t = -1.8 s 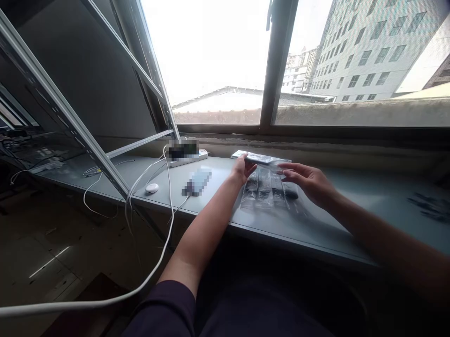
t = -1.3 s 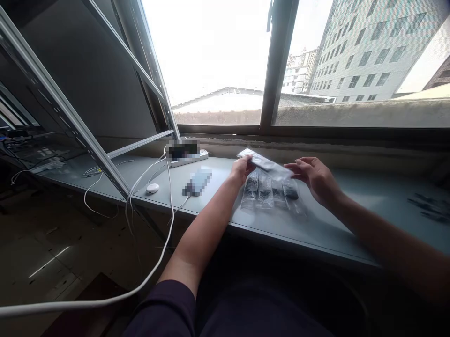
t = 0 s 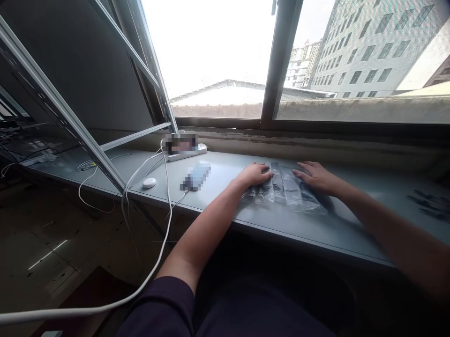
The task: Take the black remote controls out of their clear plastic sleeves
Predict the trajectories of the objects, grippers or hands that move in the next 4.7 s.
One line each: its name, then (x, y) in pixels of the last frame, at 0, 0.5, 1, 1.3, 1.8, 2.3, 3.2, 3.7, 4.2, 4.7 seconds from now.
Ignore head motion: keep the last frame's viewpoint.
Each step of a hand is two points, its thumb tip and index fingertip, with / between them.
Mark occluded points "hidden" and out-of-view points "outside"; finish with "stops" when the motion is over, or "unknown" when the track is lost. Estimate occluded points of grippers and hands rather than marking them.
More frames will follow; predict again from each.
left hand: (275, 177)/(270, 173) (277, 174)/(273, 170) (274, 172)/(272, 171) (273, 172)/(271, 169) (266, 164)/(264, 161) (264, 161)/(263, 161) (264, 161)/(263, 162) (283, 181)/(282, 173) (284, 184)/(278, 171) (284, 183)/(278, 170)
right hand: (292, 170)/(298, 165) (277, 188)/(275, 171) (274, 191)/(272, 171) (275, 184)/(270, 172) (292, 166)/(288, 162) (291, 168)/(288, 164) (290, 167)/(284, 166) (278, 187)/(272, 176) stops

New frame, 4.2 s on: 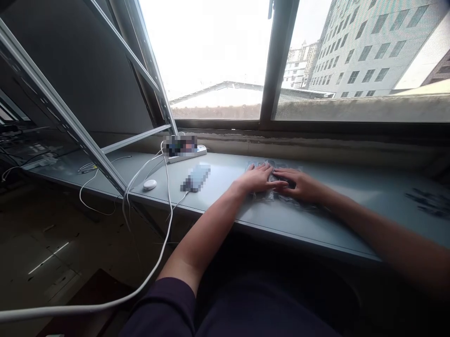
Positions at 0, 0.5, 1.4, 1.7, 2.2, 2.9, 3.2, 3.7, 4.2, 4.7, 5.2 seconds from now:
black remote control: hidden hidden (303, 184) (309, 183) (308, 165) (289, 181) (287, 180) (283, 176) (283, 177) (287, 177) (287, 180)
clear plastic sleeve: hidden hidden (306, 191) (313, 190) (315, 174) (296, 190) (292, 187) (288, 184) (287, 182) (286, 178) (283, 176)
left hand: (283, 184)/(278, 171) (283, 183)/(278, 170) (277, 163)/(269, 175) (277, 163)/(269, 176) (276, 161)/(267, 175) (279, 152)/(278, 165) (278, 149)/(276, 167) (273, 145)/(276, 160) (274, 149)/(272, 162) stops
right hand: (276, 190)/(269, 175) (275, 190)/(269, 175) (292, 175)/(296, 167) (296, 178)/(301, 163) (297, 166)/(301, 164) (279, 177)/(280, 184) (277, 174)/(280, 184) (275, 177)/(277, 185) (275, 177)/(277, 184) (277, 176)/(280, 181) (277, 174)/(278, 179)

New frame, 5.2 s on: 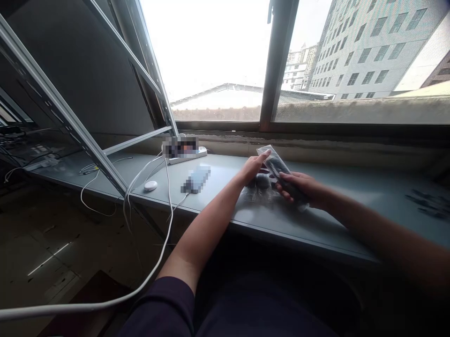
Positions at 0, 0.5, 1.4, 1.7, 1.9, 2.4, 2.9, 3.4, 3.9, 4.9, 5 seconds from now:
black remote control: (286, 181) (286, 181) (292, 180) (292, 186) (294, 187) (293, 188) (287, 183) (288, 183) (285, 183) (295, 173) (295, 174)
clear plastic sleeve: (282, 177) (280, 174) (284, 173) (283, 177) (280, 174) (281, 177) (275, 172) (275, 171) (270, 168) (262, 159) (263, 161)
left hand: (275, 149)/(273, 165) (275, 150)/(271, 166) (270, 150)/(265, 168) (256, 143)/(258, 166) (264, 146)/(262, 168) (277, 157)/(266, 173) (271, 154)/(259, 173) (274, 157)/(258, 173) (272, 155)/(265, 171) (264, 150)/(264, 150) (265, 150)/(265, 150)
right hand: (276, 175)/(278, 180) (276, 176)/(278, 181) (287, 164)/(273, 177) (292, 159)/(271, 179) (294, 159)/(271, 178) (292, 162)/(273, 179) (279, 174)/(278, 183) (279, 175)/(277, 186) (278, 176)/(276, 184) (283, 171)/(277, 163) (282, 173)/(276, 166)

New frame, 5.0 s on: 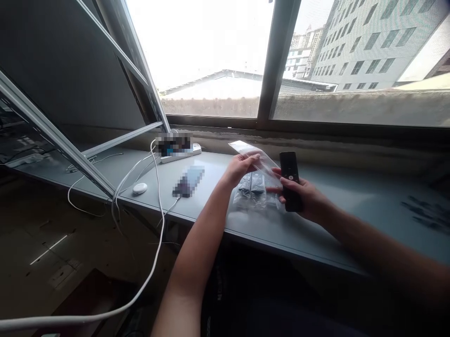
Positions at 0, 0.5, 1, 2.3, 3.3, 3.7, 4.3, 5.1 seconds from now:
clear plastic sleeve: (259, 165) (259, 164) (262, 154) (248, 168) (227, 182) (210, 191) (214, 187) (214, 187)
left hand: (261, 153)/(261, 152) (225, 146)/(228, 144) (243, 143)/(244, 146) (242, 152)/(237, 151) (232, 166)/(225, 160) (236, 172)/(236, 170) (233, 175)/(229, 168) (241, 170)/(239, 166)
right hand: (277, 180)/(272, 171) (274, 185)/(266, 176) (278, 182)/(274, 173) (278, 180)/(268, 178) (290, 171)/(274, 171) (292, 170)/(280, 167) stops

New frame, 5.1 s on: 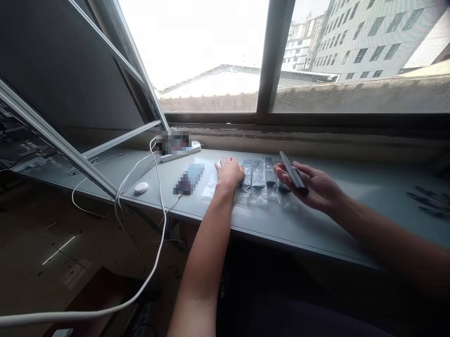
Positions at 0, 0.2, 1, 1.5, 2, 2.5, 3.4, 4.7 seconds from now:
black remote control: (293, 172) (293, 172) (289, 164) (289, 177) (299, 169) (298, 184) (296, 173) (296, 173)
black remote control: (247, 175) (247, 175) (247, 175) (247, 175) (247, 175) (247, 175) (246, 174) (287, 181)
clear plastic sleeve: (245, 183) (245, 183) (245, 183) (245, 183) (245, 183) (245, 183) (247, 182) (294, 189)
left hand: (241, 166)/(239, 163) (248, 164)/(245, 163) (252, 164)/(249, 164) (252, 165)/(248, 166) (252, 166)/(248, 165) (252, 166)/(246, 163) (251, 163)/(244, 164) (271, 148)/(271, 163)
right hand: (292, 165)/(282, 162) (292, 165)/(280, 162) (284, 174)/(285, 165) (281, 180)/(283, 174) (291, 162)/(293, 154) (289, 174)/(295, 173) (284, 175)/(287, 167) (275, 183)/(277, 191)

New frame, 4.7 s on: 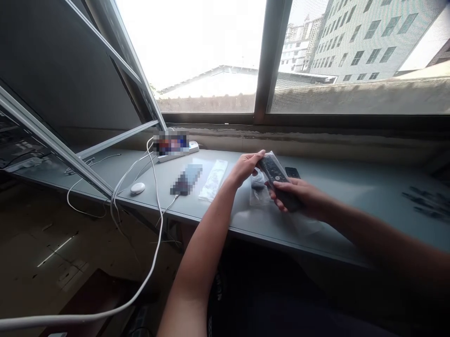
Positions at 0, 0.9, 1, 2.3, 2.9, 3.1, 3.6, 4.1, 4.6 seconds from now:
clear plastic sleeve: (285, 189) (287, 188) (286, 187) (280, 180) (275, 177) (274, 176) (274, 174) (272, 172) (268, 172)
left hand: (268, 148)/(268, 163) (273, 150)/(266, 168) (273, 150)/(267, 169) (274, 153)/(266, 172) (271, 152)/(264, 170) (268, 153)/(262, 170) (272, 153)/(263, 171) stops

